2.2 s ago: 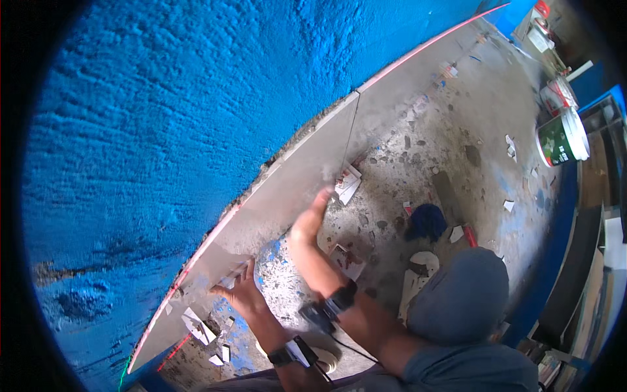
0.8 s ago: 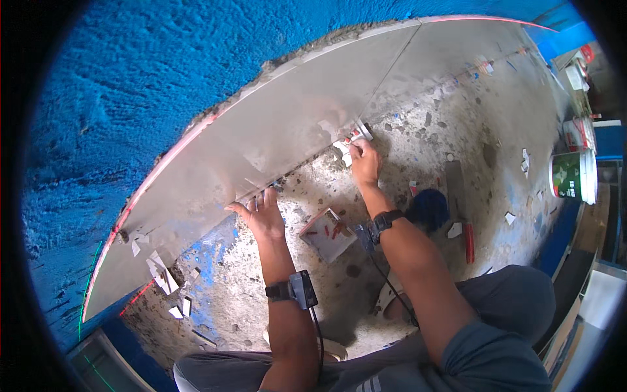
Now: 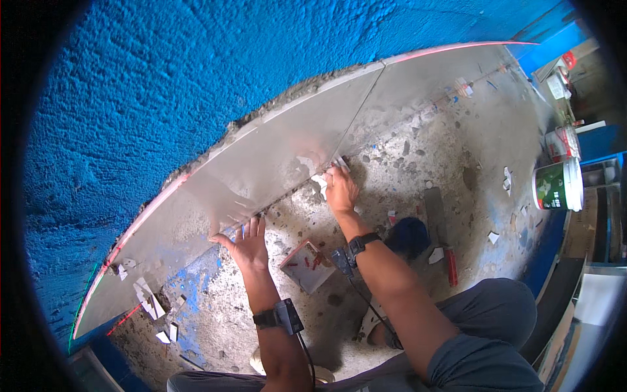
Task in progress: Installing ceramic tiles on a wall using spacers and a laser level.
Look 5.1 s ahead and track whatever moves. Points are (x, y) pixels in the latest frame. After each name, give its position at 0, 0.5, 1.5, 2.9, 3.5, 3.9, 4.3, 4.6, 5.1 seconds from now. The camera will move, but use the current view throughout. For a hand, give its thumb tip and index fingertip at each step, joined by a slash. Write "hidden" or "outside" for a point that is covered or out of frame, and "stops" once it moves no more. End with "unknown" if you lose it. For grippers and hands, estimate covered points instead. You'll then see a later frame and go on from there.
large grey ceramic tile: (230, 186) (214, 204) (180, 243) (140, 238) (132, 267) (126, 286) stops
right hand: (327, 175)/(333, 168) (331, 172)/(337, 166) (342, 146)/(355, 147) (178, 276)/(180, 276) (178, 286)/(183, 286) (164, 287)/(170, 284) (153, 309)/(158, 307) (150, 295)/(158, 292) (159, 285)/(159, 275)

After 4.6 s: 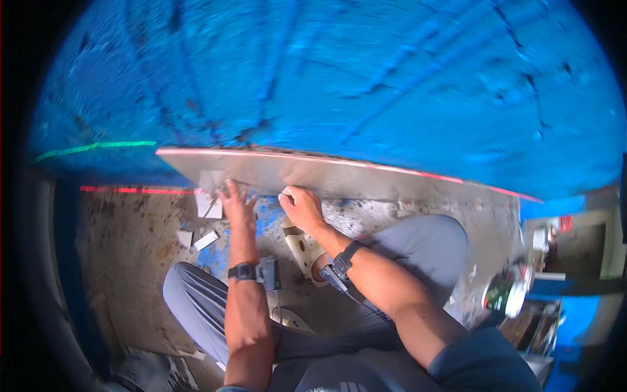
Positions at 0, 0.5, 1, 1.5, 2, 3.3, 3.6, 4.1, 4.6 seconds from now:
left hand: (230, 180)/(221, 188) (233, 168)/(214, 180) (232, 176)/(210, 185) (286, 183)/(244, 189) (292, 181)/(247, 187) (285, 180)/(215, 182) (285, 178)/(215, 179) unknown
right hand: (282, 194)/(287, 197) (293, 193)/(301, 186) (294, 205)/(297, 197) (323, 269)/(325, 262) (318, 219)/(322, 214) (279, 265)/(273, 263) (312, 229)/(313, 225) (319, 224)/(326, 219) (311, 213)/(315, 209)

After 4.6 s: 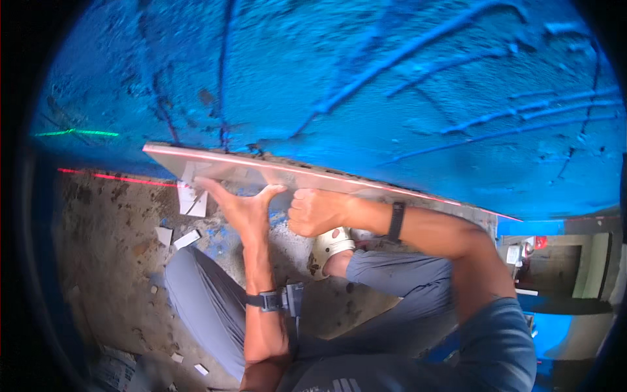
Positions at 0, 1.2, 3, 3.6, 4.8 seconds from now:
large grey ceramic tile: (274, 176) (274, 176) (292, 147) (290, 137) (288, 152)
left hand: (281, 186)/(201, 180) (275, 182)/(201, 176) (199, 196)/(196, 195) (197, 194)/(194, 196) (194, 193)/(193, 192)
right hand: (303, 226)/(308, 222) (352, 240)/(356, 232) (254, 191)/(248, 191) (245, 191)/(241, 189) (245, 202)/(239, 191)

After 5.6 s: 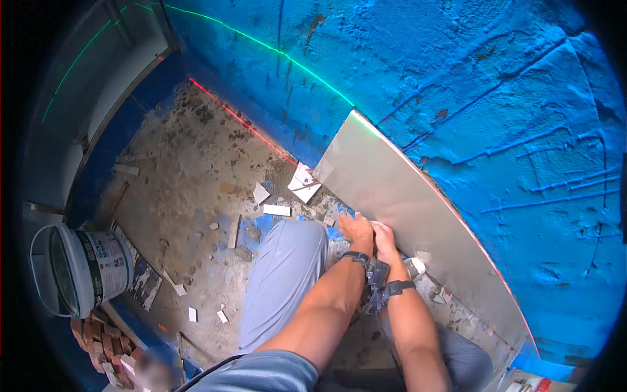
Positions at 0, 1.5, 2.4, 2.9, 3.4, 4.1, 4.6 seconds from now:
left hand: (356, 215)/(338, 215) (432, 212)/(377, 191) (458, 260)/(437, 233) (454, 260)/(442, 237) (443, 253)/(428, 226) (434, 248)/(418, 224) (454, 262)/(443, 241)
right hand: (373, 224)/(367, 223) (487, 355)/(485, 362) (434, 357)/(441, 354) (444, 297)/(449, 298) (427, 319)/(432, 317) (436, 304)/(441, 302) (452, 297)/(456, 295)

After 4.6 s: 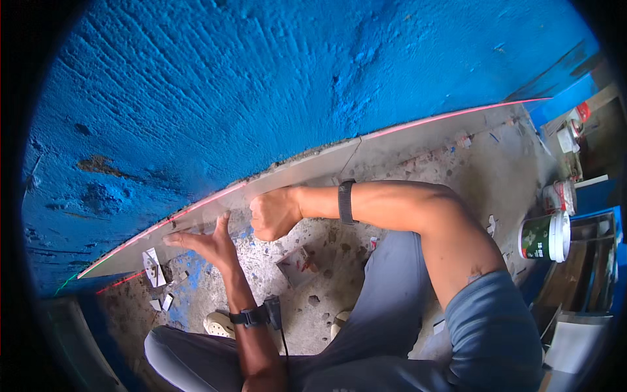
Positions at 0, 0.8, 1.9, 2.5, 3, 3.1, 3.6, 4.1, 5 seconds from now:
left hand: (222, 213)/(169, 236) (218, 207)/(166, 232) (226, 221)/(181, 232) (228, 217)/(185, 232) (229, 216)/(190, 230) (229, 215)/(190, 229) (225, 216)/(185, 231) (245, 229)/(224, 225) (253, 243)/(255, 248)
right hand: (267, 234)/(270, 225) (364, 140)/(355, 148) (320, 192)/(318, 193) (328, 184)/(326, 186) (342, 161)/(340, 166) (347, 154)/(344, 159) (494, 198)/(489, 190) (384, 228)/(385, 229) (336, 212)/(335, 216)

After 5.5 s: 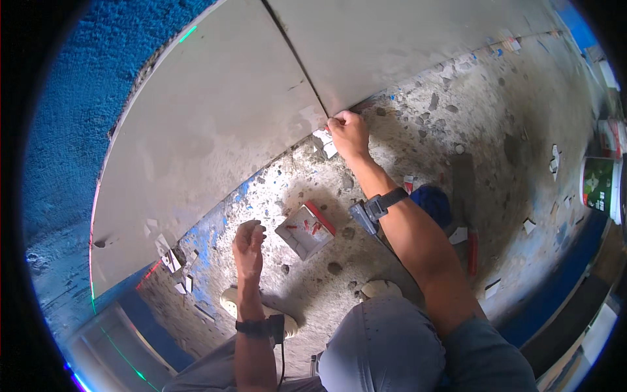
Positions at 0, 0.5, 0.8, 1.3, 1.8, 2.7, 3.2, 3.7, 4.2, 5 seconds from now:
blue cloth: (431, 205) (431, 205) (431, 205) (431, 205) (431, 205) (423, 262) (365, 180) (350, 162) (335, 133) (386, 24)
small thin metal blade: (330, 119) hidden hidden hidden (361, 243) (368, 267) (348, 189) (347, 227) (335, 218) (325, 204)
left hand: (258, 227)/(259, 223) (261, 223)/(262, 219) (267, 217)/(268, 213) (327, 215)/(325, 209) (358, 245)/(351, 258) (403, 272)/(400, 272) (350, 194)/(359, 198) (342, 235)/(353, 227) (333, 226)/(342, 220) (321, 211)/(336, 206)
right hand: (332, 120)/(332, 124) (333, 122)/(337, 123) (331, 123)/(339, 123) (393, 230)/(400, 226) (371, 246)/(377, 244) (443, 264)/(439, 246) (356, 134)/(358, 130) (338, 123)/(347, 122) (338, 107)/(349, 106) outside

